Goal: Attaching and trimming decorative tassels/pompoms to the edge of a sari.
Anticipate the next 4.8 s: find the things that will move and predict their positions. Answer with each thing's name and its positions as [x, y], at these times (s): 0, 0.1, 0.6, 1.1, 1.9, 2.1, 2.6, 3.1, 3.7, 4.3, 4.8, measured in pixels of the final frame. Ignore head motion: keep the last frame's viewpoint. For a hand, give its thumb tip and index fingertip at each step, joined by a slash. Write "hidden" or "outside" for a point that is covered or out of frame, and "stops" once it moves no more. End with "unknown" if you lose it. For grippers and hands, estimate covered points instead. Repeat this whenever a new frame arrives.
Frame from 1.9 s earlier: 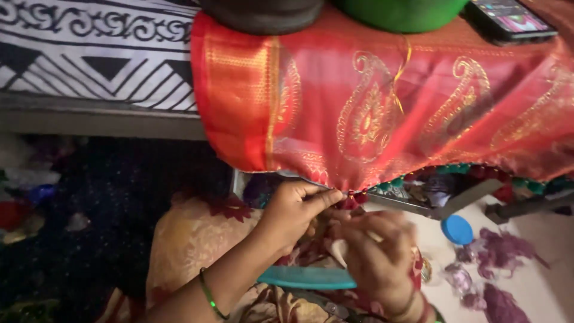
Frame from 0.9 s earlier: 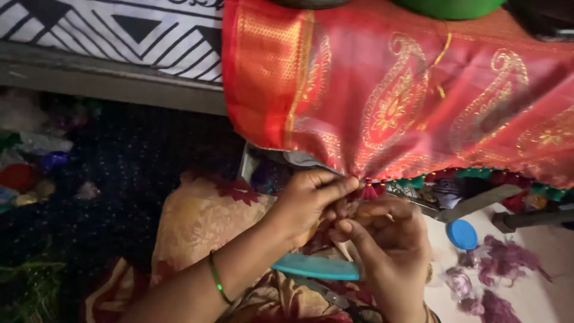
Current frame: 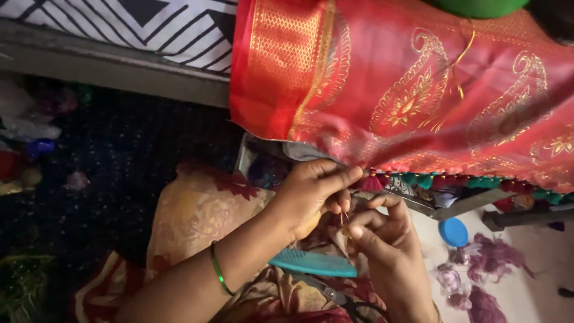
thin metal needle: [343, 216] hidden hidden hidden [321, 211] [320, 211] [318, 209] [325, 209] [332, 210] hidden hidden
red sari with gold paisley: [404, 90] [404, 89] [411, 94] [408, 85] [406, 85] [417, 82] [412, 91] [416, 91] [413, 97] [402, 96] [394, 102]
left hand: [354, 171]/[351, 184] [357, 173]/[355, 188] [355, 195]/[346, 197] [331, 173]/[334, 169] [337, 181]/[339, 178] [341, 179]/[339, 174] [336, 181]/[334, 176] [340, 187]/[336, 179] [347, 190]/[345, 186] [337, 191]/[330, 185] [343, 208]/[337, 203]
right hand: [354, 229]/[367, 202] [351, 227]/[363, 201] [389, 184]/[392, 175] [336, 158]/[314, 142] [380, 193]/[374, 183] [382, 199]/[363, 185] [352, 178]/[354, 167] [364, 184]/[340, 167] [362, 187]/[361, 184] [352, 190]/[351, 189] [350, 196]/[353, 191]

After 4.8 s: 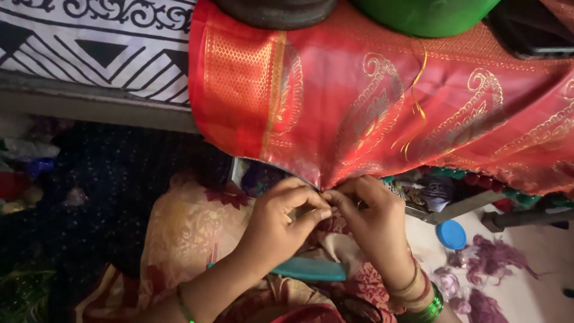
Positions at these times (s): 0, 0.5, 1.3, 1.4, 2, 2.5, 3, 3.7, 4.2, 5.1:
thin metal needle: hidden hidden hidden hidden hidden [326, 197] [325, 194] [319, 188] [315, 184] [328, 198]
red sari with gold paisley: [370, 106] [371, 102] [371, 102] [372, 102] [377, 103] [383, 109] [379, 108] [371, 104] [378, 106] [375, 108]
left hand: [325, 210]/[318, 206] [322, 203]/[321, 197] [320, 214]/[318, 209] [315, 221]/[319, 212] [320, 206]/[339, 185] [304, 211]/[314, 192] [305, 192]/[307, 182] [319, 200]/[317, 199] [320, 202]/[320, 197] [327, 222]/[325, 217]
right hand: [333, 198]/[336, 193] [341, 201]/[336, 189] [343, 190]/[341, 184] [344, 183]/[344, 179] [342, 211]/[342, 204] [344, 208]/[345, 199] [346, 210]/[344, 197] [335, 210]/[335, 196] [337, 199]/[341, 181] [344, 217]/[345, 211]

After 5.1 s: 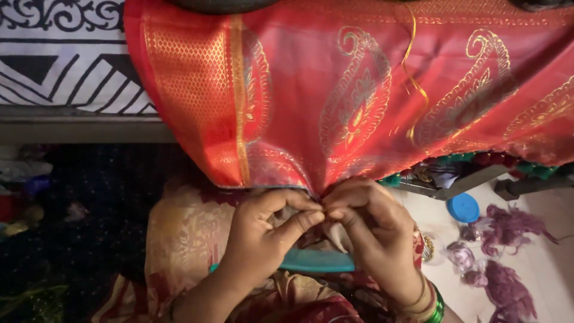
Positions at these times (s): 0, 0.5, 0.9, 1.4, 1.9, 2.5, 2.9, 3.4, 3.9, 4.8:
black-handled metal scissors: hidden hidden hidden [335, 291] [350, 270] [374, 238] [397, 244] [425, 204] [418, 200] [407, 200]
thin metal needle: [316, 193] [324, 203] hidden hidden hidden [296, 199] [310, 186] [304, 175] [307, 181] [309, 194]
red sari with gold paisley: [357, 90] [364, 92] [356, 89] [363, 84] [374, 81] [365, 72] [365, 81] stops
left hand: [318, 219]/[316, 214] [304, 197]/[311, 197] [305, 212]/[301, 210] [299, 185]/[295, 185] [305, 173]/[302, 176] [295, 182]/[289, 186] [293, 174]/[298, 166] [299, 188]/[300, 189] [298, 193]/[299, 197] [300, 207]/[300, 211]
right hand: [337, 211]/[336, 205] [346, 207]/[361, 193] [328, 218]/[330, 216] [356, 315]/[346, 294] unknown

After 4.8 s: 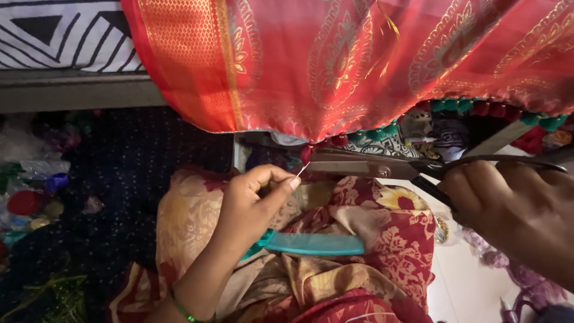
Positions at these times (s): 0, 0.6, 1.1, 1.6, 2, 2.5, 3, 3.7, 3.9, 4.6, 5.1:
black-handled metal scissors: [399, 170] [405, 231] [359, 266] [363, 271] [363, 271] [356, 273] [384, 248] [426, 211] [436, 200] [420, 173] [392, 150]
thin metal needle: [302, 170] [293, 183] hidden hidden hidden hidden hidden hidden hidden hidden hidden
red sari with gold paisley: [345, 54] [345, 54] [345, 54] [345, 54] [336, 68] [329, 74] [320, 69] [309, 72] [302, 64] stops
left hand: [295, 182]/[295, 187] [287, 190]/[284, 188] [355, 242]/[350, 236] [289, 155]/[281, 130] [307, 135]/[307, 142] [309, 121]/[296, 138] [308, 136]/[302, 118] [315, 132]/[315, 128] [311, 136]/[306, 133] [294, 135]/[304, 136] [299, 145]/[309, 144]
right hand: [461, 189]/[459, 178] [447, 249]/[434, 236] [379, 262]/[372, 238] [456, 220]/[460, 222] [434, 224]/[432, 220] [382, 304]/[379, 286] unknown

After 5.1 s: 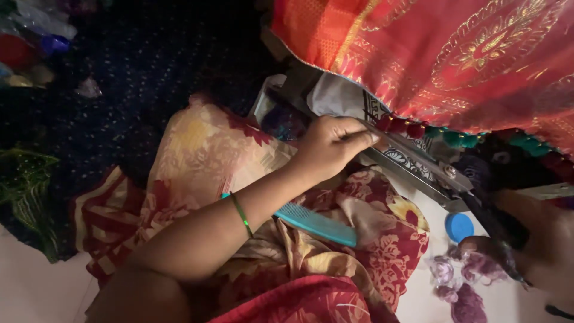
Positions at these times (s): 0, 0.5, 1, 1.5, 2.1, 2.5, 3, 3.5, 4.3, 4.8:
black-handled metal scissors: [456, 182] [452, 209] [385, 286] [373, 286] [408, 279] stops
turquoise plastic comb: [316, 224] [316, 224] [316, 224] [316, 224] [316, 224] [319, 228] [344, 241] [324, 241] [362, 245] [362, 245]
teal thread bundle: [270, 205] [270, 205] hidden hidden hidden hidden [263, 204] [253, 207] [425, 175] [414, 210]
red sari with gold paisley: [462, 54] [462, 54] [483, 57] [452, 75] stops
left hand: [374, 138]/[383, 141] [356, 133]/[355, 115] [390, 104]/[400, 115] [395, 145]/[393, 147] [283, 184]/[286, 186] [282, 195]/[281, 194] [276, 180]/[275, 182] [277, 184]/[277, 185] [315, 185]/[325, 162] [285, 186]/[288, 182]
right hand: [462, 243]/[478, 218] [456, 255]/[464, 235] outside/[403, 300] [388, 312]/[377, 293] [356, 248]/[348, 236] [313, 236]/[310, 217] [379, 261]/[368, 242] [343, 260]/[341, 239] [477, 194]/[476, 193] [447, 224]/[449, 220]

